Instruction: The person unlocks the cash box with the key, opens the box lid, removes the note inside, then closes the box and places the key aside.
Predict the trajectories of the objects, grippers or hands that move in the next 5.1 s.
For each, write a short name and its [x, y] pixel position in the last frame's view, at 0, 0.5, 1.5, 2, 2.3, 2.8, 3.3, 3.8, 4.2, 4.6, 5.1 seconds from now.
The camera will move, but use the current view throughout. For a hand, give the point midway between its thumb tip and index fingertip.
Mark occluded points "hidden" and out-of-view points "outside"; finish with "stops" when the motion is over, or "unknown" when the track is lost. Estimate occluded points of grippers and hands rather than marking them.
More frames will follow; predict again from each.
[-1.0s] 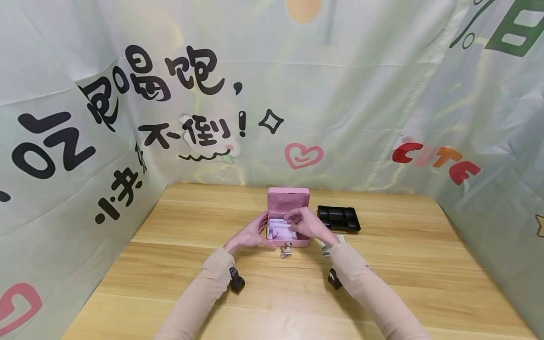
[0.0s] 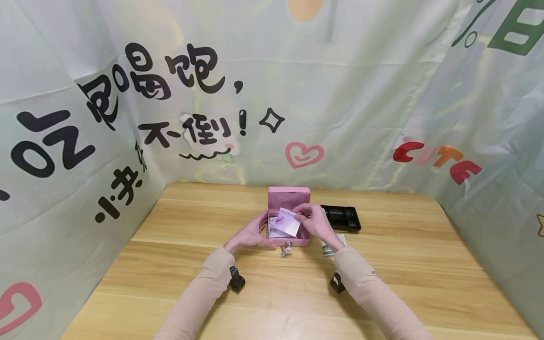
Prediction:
folded purple banknote: [288, 222] [293, 218] [326, 220] [345, 226] [353, 230] [359, 234] [363, 241] [362, 245] stops
right hand: [299, 216] [307, 215] [343, 217] [359, 220] [368, 222] [372, 227] [375, 234] [375, 238] stops

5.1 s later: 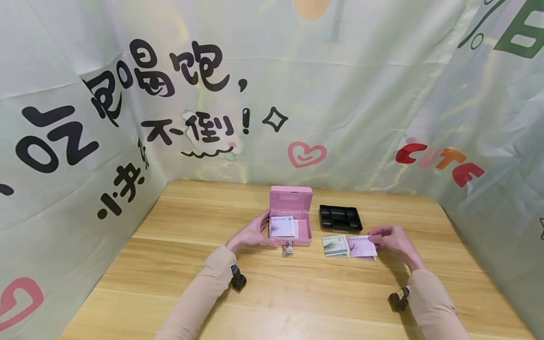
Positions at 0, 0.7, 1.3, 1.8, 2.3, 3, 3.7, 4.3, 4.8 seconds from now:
right hand: [375, 240] [377, 239] [373, 227] [360, 225] [339, 225] [305, 222] [291, 221] stops

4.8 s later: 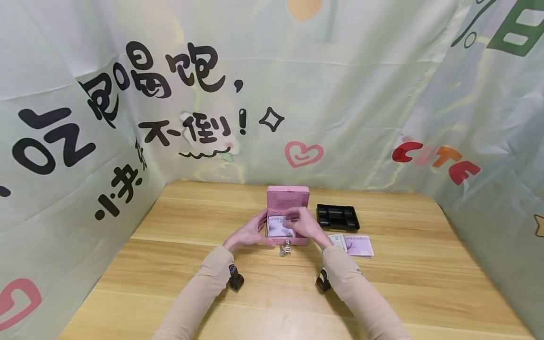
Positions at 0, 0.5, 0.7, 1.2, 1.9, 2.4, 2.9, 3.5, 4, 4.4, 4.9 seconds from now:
folded pale blue banknote: [280, 227] [279, 227] [278, 226] [278, 225] [278, 224] [280, 223] [283, 220] [291, 220] [302, 219] [317, 222] [335, 225]
right hand: [287, 221] [287, 221] [287, 221] [288, 219] [286, 218] [289, 217] [292, 213] [300, 212] [312, 212] [328, 214] [345, 218]

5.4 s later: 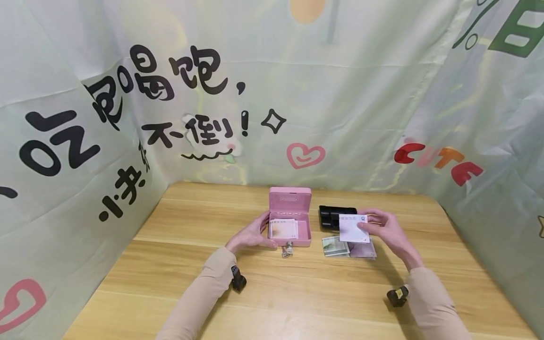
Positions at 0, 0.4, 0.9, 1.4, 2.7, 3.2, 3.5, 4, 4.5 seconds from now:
folded pale blue banknote: [354, 228] [367, 228] [383, 231] [390, 236] [389, 247] stops
right hand: [364, 221] [378, 222] [393, 225] [399, 229] [400, 241] [399, 241] [399, 242] [400, 242] [405, 237]

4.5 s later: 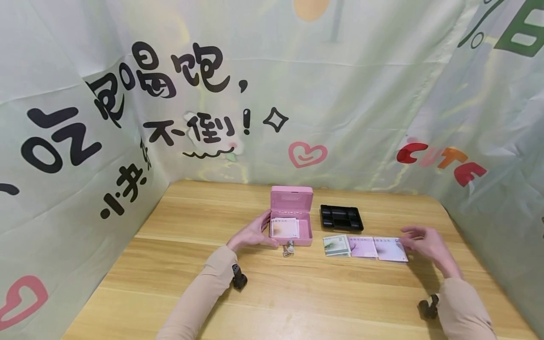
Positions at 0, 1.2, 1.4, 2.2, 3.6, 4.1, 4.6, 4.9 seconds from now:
right hand: [407, 238] [347, 226] [337, 225] [299, 221] [296, 222] stops

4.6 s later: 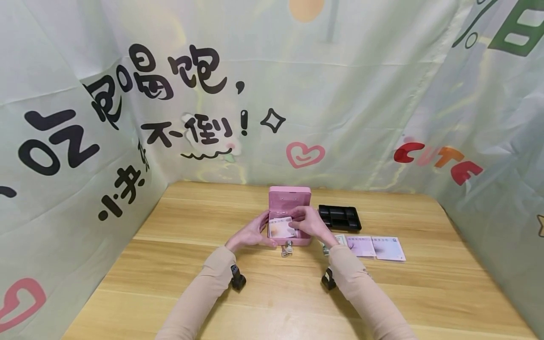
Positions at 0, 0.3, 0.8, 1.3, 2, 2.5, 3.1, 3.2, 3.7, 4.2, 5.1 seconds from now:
folded pale orange banknote: [281, 228] [281, 227] [280, 227] [280, 227] [285, 225] [290, 219] [304, 220] [307, 221] [330, 225] [347, 227] [375, 229]
right hand: [293, 221] [292, 220] [286, 220] [285, 223] [291, 217] [298, 212] [312, 212] [316, 213] [339, 216] [358, 218] [384, 221]

